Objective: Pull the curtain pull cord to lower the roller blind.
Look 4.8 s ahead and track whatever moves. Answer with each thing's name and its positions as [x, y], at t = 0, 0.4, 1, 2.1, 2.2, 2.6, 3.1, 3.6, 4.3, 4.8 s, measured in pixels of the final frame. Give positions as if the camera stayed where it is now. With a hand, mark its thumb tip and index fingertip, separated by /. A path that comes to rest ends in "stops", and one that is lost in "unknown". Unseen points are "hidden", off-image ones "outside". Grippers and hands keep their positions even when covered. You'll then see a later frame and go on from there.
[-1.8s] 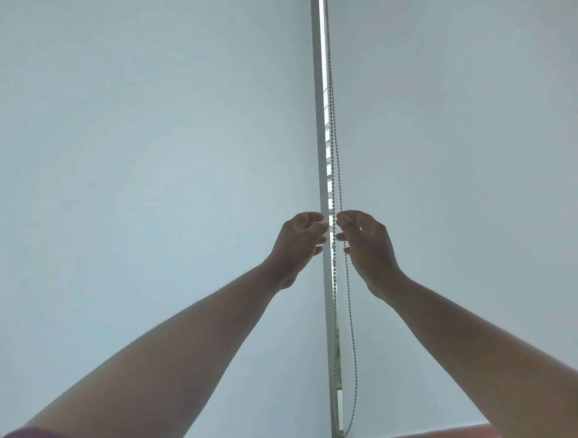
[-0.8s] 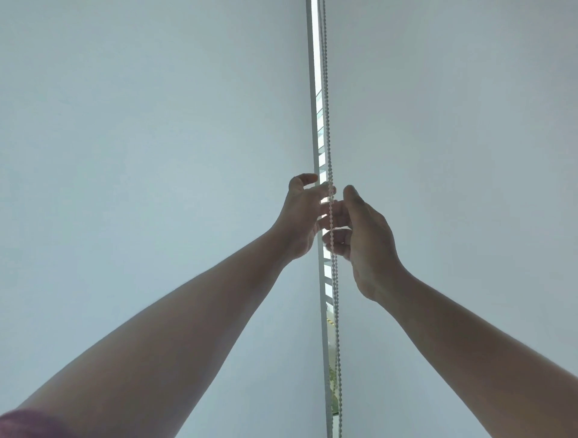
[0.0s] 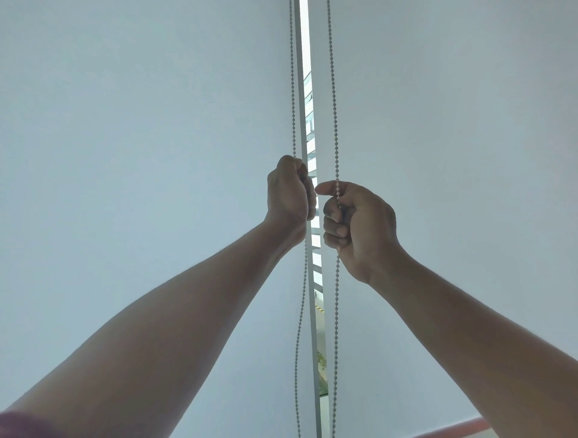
beaded pull cord loop: [338, 199] [327, 189] [325, 212] [325, 271] [317, 281] [292, 243] [271, 194] [280, 207] [311, 263] [305, 263]
white roller blind: [152, 208] [152, 208] [156, 216] [128, 258] [114, 262] [108, 255] [88, 225] [82, 161] [136, 235] [129, 256]
left hand: [297, 180]/[295, 188] [294, 182]/[293, 188] [301, 175]/[304, 174] [310, 140]/[316, 142] [310, 143]/[323, 142] [301, 210]/[288, 216] [306, 213]/[295, 224] [287, 89]/[302, 82] [320, 217]/[320, 222] [314, 280]/[312, 287]
right hand: [338, 209]/[316, 195] [332, 202]/[314, 194] [344, 241]/[345, 240] [337, 336]/[346, 345] [336, 339]/[344, 349] [325, 369]/[309, 386] [307, 153]/[283, 140] [308, 156]/[307, 146] [330, 280]/[332, 285] [323, 333]/[311, 346]

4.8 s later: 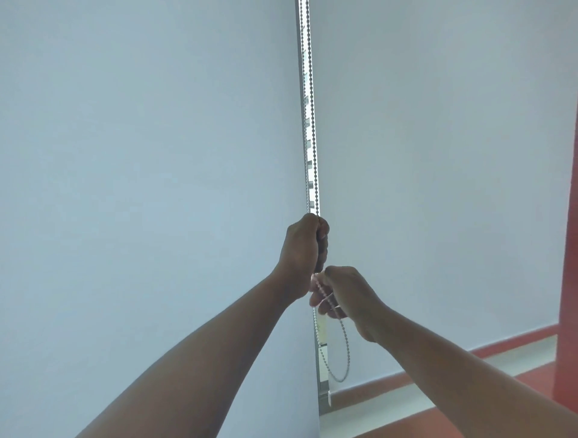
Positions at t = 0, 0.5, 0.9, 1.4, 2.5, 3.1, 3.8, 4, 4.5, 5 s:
beaded pull cord loop: [317, 206] [323, 205] [327, 154] [322, 167] [326, 203] [325, 204] [324, 208] [319, 180] [314, 189] [322, 191]
white roller blind: [154, 208] [144, 198] [143, 178] [150, 186] [136, 204] [131, 176] [150, 208] [146, 218] [138, 216] [133, 213]
left hand: [316, 235]/[315, 241] [322, 238]/[316, 240] [303, 143]/[316, 139] [313, 116]/[316, 113] [326, 240]/[321, 240] [304, 84]/[323, 76] [315, 168]/[318, 171] [318, 201]/[316, 205] [313, 215]/[307, 219] [321, 210]/[322, 219]
right hand: [323, 283]/[313, 294] [327, 160]/[306, 147] [327, 166]/[325, 156] [323, 184]/[334, 186] [329, 161]/[306, 147] [324, 156]/[327, 152] [328, 227]/[333, 237] [327, 257]/[332, 267] [328, 239]/[312, 248] [326, 148]/[312, 136]

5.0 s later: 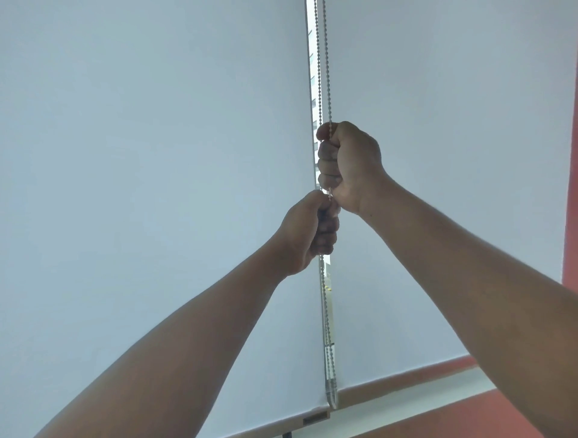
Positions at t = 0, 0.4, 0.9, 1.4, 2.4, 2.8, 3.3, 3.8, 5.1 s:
beaded pull cord loop: [330, 192] [329, 197] [332, 178] [325, 201] [322, 201] [321, 171] [327, 207] [322, 202] [334, 208]
white roller blind: [157, 212] [155, 174] [166, 188] [172, 200] [157, 195] [157, 179] [172, 180] [174, 181] [163, 151]
left hand: [328, 210]/[330, 219] [322, 83]/[335, 84] [327, 146]/[323, 143] [323, 229]/[323, 231] [317, 230]/[321, 247] [306, 105]/[324, 97] [323, 178]/[322, 180] [321, 227]/[321, 233] [317, 99]/[322, 93]
right hand: [334, 152]/[321, 141] [331, 148]/[339, 143] [335, 198]/[333, 203] [333, 272]/[339, 282] [324, 180]/[313, 170] [323, 179]/[325, 175] [330, 232]/[334, 239] [331, 270]/[329, 288] [334, 165]/[341, 167]

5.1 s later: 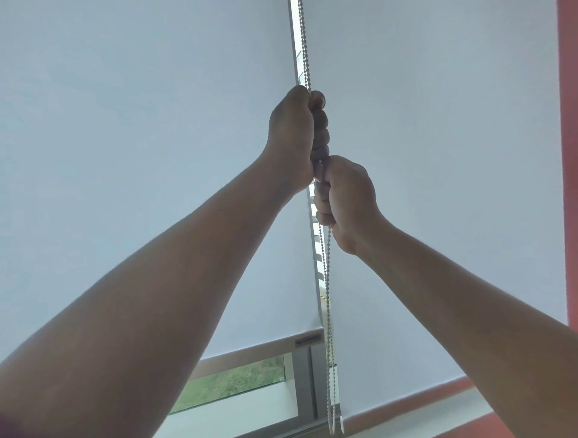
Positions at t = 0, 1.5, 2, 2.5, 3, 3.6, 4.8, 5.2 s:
beaded pull cord loop: [329, 230] [320, 229] [325, 231] [318, 206] [319, 218] [326, 229] [319, 224] [320, 224]
white roller blind: [152, 181] [148, 164] [164, 158] [170, 145] [171, 140] [164, 135] [172, 109] [163, 105]
left hand: [307, 123]/[311, 118] [322, 253]/[316, 260] [312, 122]/[327, 122] [321, 226]/[320, 229] [319, 250]/[318, 256] [329, 244]/[329, 259] [319, 256]/[325, 260] [316, 264]/[317, 269]
right hand: [327, 187]/[334, 190] [322, 199]/[310, 187] [326, 194]/[331, 192] [328, 273]/[329, 281] [327, 293]/[323, 310] [328, 196]/[323, 189] [324, 296]/[327, 307] [339, 274]/[325, 279]

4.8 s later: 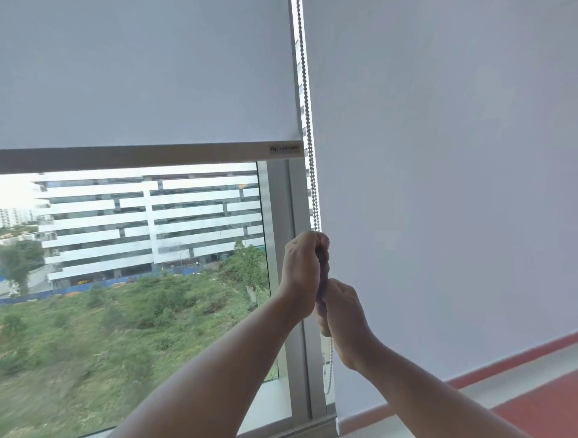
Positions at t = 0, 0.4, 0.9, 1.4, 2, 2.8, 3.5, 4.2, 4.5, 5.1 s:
beaded pull cord loop: [317, 217] [318, 217] [315, 191] [310, 193] [317, 226] [315, 208] [323, 218] [317, 166] [313, 186] [314, 210]
white roller blind: [149, 81] [137, 75] [125, 64] [121, 58] [131, 47] [124, 28] [108, 10] outside outside outside
left hand: [317, 252]/[324, 257] [313, 261]/[314, 267] [325, 263]/[324, 274] [297, 122]/[319, 111] [311, 187]/[316, 191] [315, 241]/[315, 249] [324, 239]/[323, 254] [309, 127]/[323, 120] [314, 208]/[320, 210] [316, 251]/[320, 258]
right hand: [321, 296]/[325, 308] [339, 273]/[323, 277] [320, 196]/[303, 187] [310, 193]/[313, 200] [319, 243]/[322, 258] [323, 293]/[327, 316] [323, 175]/[308, 164] [317, 185]/[322, 190] [320, 257]/[322, 269] [324, 286]/[319, 301]

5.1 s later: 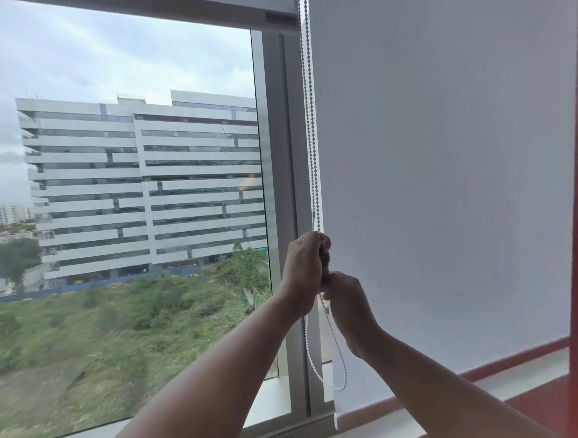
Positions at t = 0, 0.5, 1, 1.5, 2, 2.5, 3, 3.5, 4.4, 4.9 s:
beaded pull cord loop: [318, 212] [323, 193] [321, 186] [322, 202] [320, 210] [317, 207] [330, 213] [323, 202] [320, 211] [322, 208]
white roller blind: [181, 9] outside outside [244, 8] hidden hidden hidden hidden hidden hidden
left hand: [319, 250]/[324, 256] [325, 247]/[325, 258] [302, 141]/[319, 134] [315, 163]/[323, 160] [318, 233]/[323, 234] [319, 229]/[321, 236] [328, 232]/[329, 244] [310, 125]/[330, 124] [323, 245]/[327, 249] [323, 241]/[328, 249]
right hand: [326, 284]/[322, 297] [324, 196]/[308, 183] [320, 190]/[321, 195] [321, 216]/[323, 227] [324, 283]/[326, 293] [332, 191]/[312, 182] [332, 184]/[326, 180] [319, 183]/[329, 186] [322, 290]/[327, 304] [340, 186]/[322, 177]

